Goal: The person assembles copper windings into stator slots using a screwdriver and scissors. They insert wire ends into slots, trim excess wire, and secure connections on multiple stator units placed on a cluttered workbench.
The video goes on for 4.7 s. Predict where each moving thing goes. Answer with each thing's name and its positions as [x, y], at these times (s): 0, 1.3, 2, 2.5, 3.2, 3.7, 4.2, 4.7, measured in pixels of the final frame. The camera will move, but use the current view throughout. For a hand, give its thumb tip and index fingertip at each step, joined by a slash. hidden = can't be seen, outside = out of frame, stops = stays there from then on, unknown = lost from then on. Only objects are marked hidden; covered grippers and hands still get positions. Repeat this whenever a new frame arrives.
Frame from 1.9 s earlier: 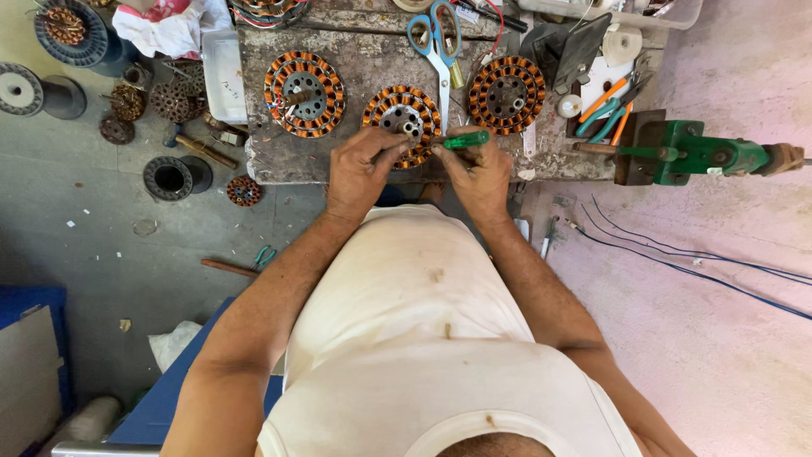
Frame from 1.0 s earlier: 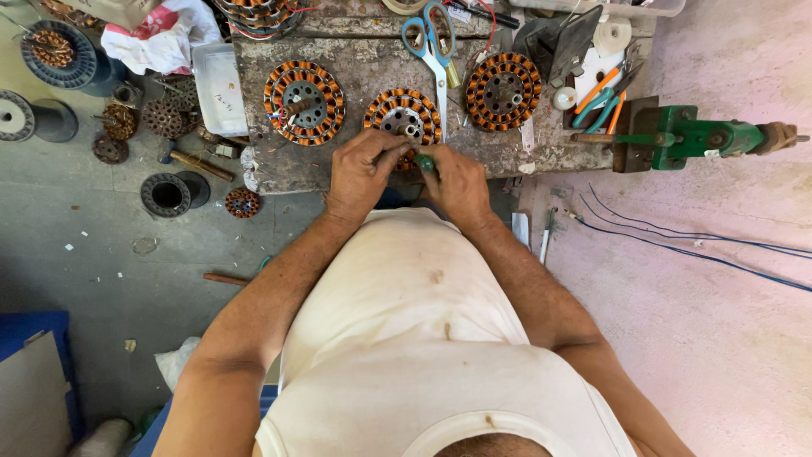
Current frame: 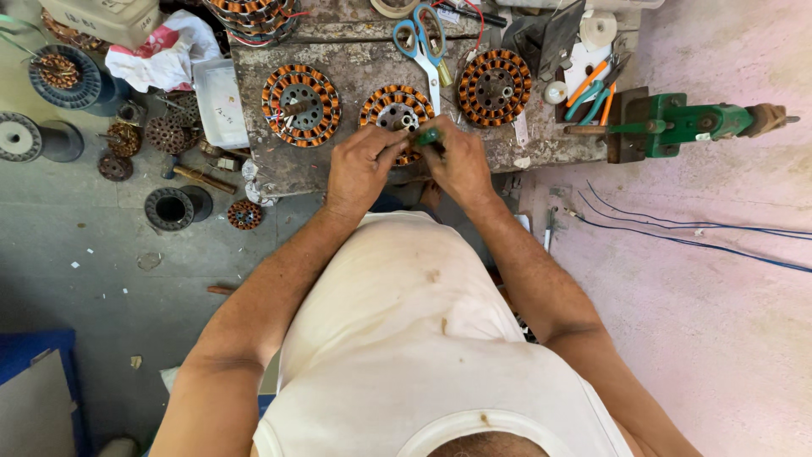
green-handled screwdriver: [425, 137] [422, 151] [429, 146] [434, 154] [407, 163] [453, 123] [441, 119] [440, 122]
copper-wound stator: [396, 124] [388, 121] [390, 121] [389, 120] [387, 124] [384, 122] [384, 115] [394, 98]
left hand: [403, 145]/[404, 134] [406, 142]/[408, 129] [406, 141]/[409, 129] [410, 140]/[409, 129] [405, 143]/[409, 130] [400, 142]/[410, 129] [366, 126]/[357, 106] [414, 86]/[405, 72]
right hand: [422, 145]/[426, 133] [424, 159]/[424, 142] [427, 153]/[430, 138] [420, 160]/[431, 148] [407, 169]/[414, 157] [453, 152]/[461, 129] [448, 137]/[457, 124] [546, 47]/[553, 35]

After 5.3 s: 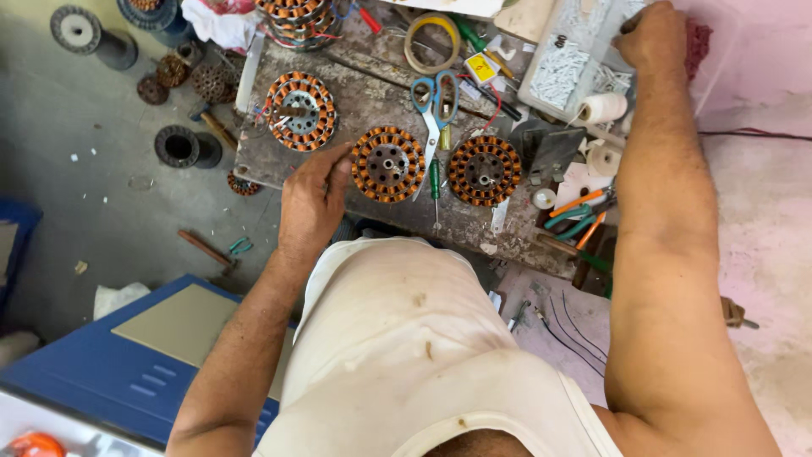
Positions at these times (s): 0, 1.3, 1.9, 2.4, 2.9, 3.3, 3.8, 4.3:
copper-wound stator: [387, 164] [387, 164] [387, 164] [387, 164] [369, 162] [363, 162] stops
white insulation sleeve: hidden hidden [446, 223] [444, 226] [416, 214] [390, 202] [353, 186] [369, 175]
left hand: [348, 162]/[347, 146] [353, 224]/[357, 218] [328, 230]/[355, 223] [320, 197]/[336, 173] [336, 220]/[343, 184] [347, 212]/[346, 190] [351, 196]/[349, 186] [352, 195]/[349, 184]
right hand: [615, 41]/[629, 29] [432, 231]/[436, 217] [451, 234]/[459, 227] [446, 234]/[455, 232] [359, 198]/[366, 184] [356, 192]/[364, 188] [353, 192]/[362, 188] [364, 188]/[373, 163]

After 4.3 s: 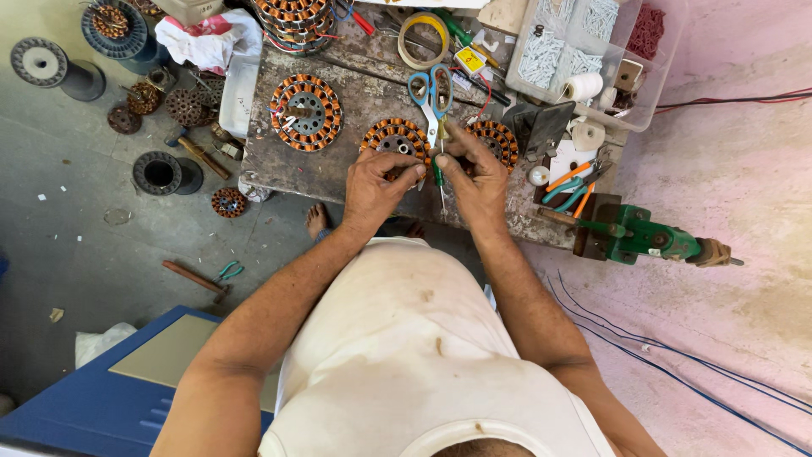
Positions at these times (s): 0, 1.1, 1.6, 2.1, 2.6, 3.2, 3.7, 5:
copper-wound stator: [395, 154] [396, 155] [397, 153] [396, 153] [397, 153] [400, 155] [401, 155] [414, 156]
white insulation sleeve: [441, 147] [434, 152] [428, 156] [424, 161] [415, 166] hidden hidden [421, 166]
left hand: [422, 171]/[416, 162] [421, 172]/[416, 163] [416, 174]/[411, 162] [413, 178]/[407, 169] [410, 178]/[405, 169] [419, 174]/[416, 162] [419, 172]/[414, 165] [367, 156]/[363, 146]
right hand: [438, 160]/[445, 136] [436, 158]/[438, 149] [428, 165]/[431, 156] [429, 165]/[433, 157] [420, 173]/[422, 166] [416, 177]/[420, 166] [412, 178]/[421, 170] [423, 190]/[427, 182]

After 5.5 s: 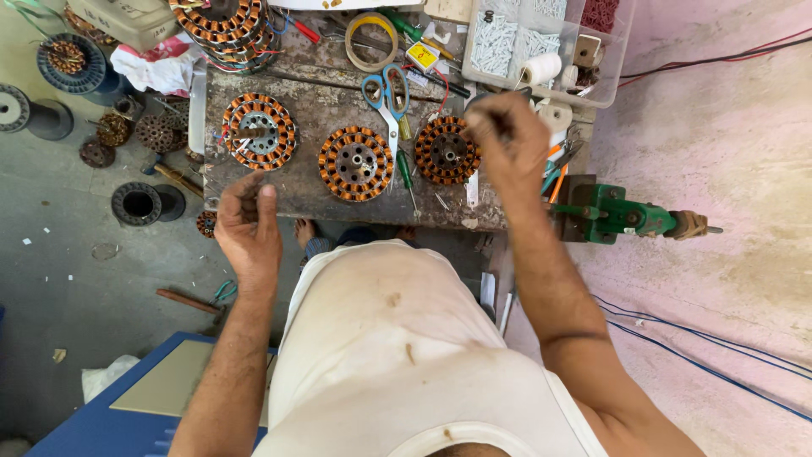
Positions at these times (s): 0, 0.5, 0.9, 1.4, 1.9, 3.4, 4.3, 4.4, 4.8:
copper-wound stator: [355, 164] [355, 164] [355, 164] [355, 164] [327, 156] [321, 167] stops
white insulation sleeve: hidden hidden hidden hidden outside [355, 181] [366, 172] [366, 172] [361, 177]
left hand: [270, 186]/[262, 178] [276, 214]/[265, 206] [279, 265]/[271, 261] [346, 219]/[336, 207] [348, 189]/[340, 181] [354, 194]/[354, 185] stops
right hand: [472, 112]/[474, 110] outside outside outside outside [360, 182]/[365, 176] [366, 181]/[374, 155] [366, 181]/[374, 156] [363, 184]/[368, 167]

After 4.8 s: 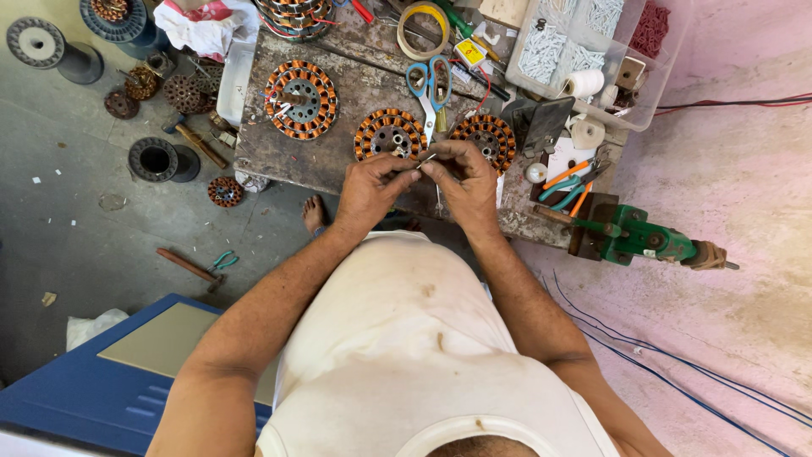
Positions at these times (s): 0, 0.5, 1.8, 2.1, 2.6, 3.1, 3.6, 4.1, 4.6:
white insulation sleeve: [426, 159] [416, 163] [415, 164] hidden hidden hidden hidden [394, 163] hidden
left hand: [416, 176]/[414, 166] [406, 177]/[403, 165] [406, 177]/[403, 154] [403, 179]/[405, 151] [415, 168]/[413, 160] [415, 170]/[412, 160] [409, 165]/[405, 156] [388, 195]/[372, 148] [401, 177]/[392, 162]
right hand: [427, 166]/[435, 149] [418, 168]/[441, 123] [415, 171]/[440, 120] [413, 174]/[436, 119] [413, 177]/[434, 115] [411, 180]/[421, 123] [409, 180]/[433, 121] [397, 174]/[401, 155] [406, 158]/[407, 149]

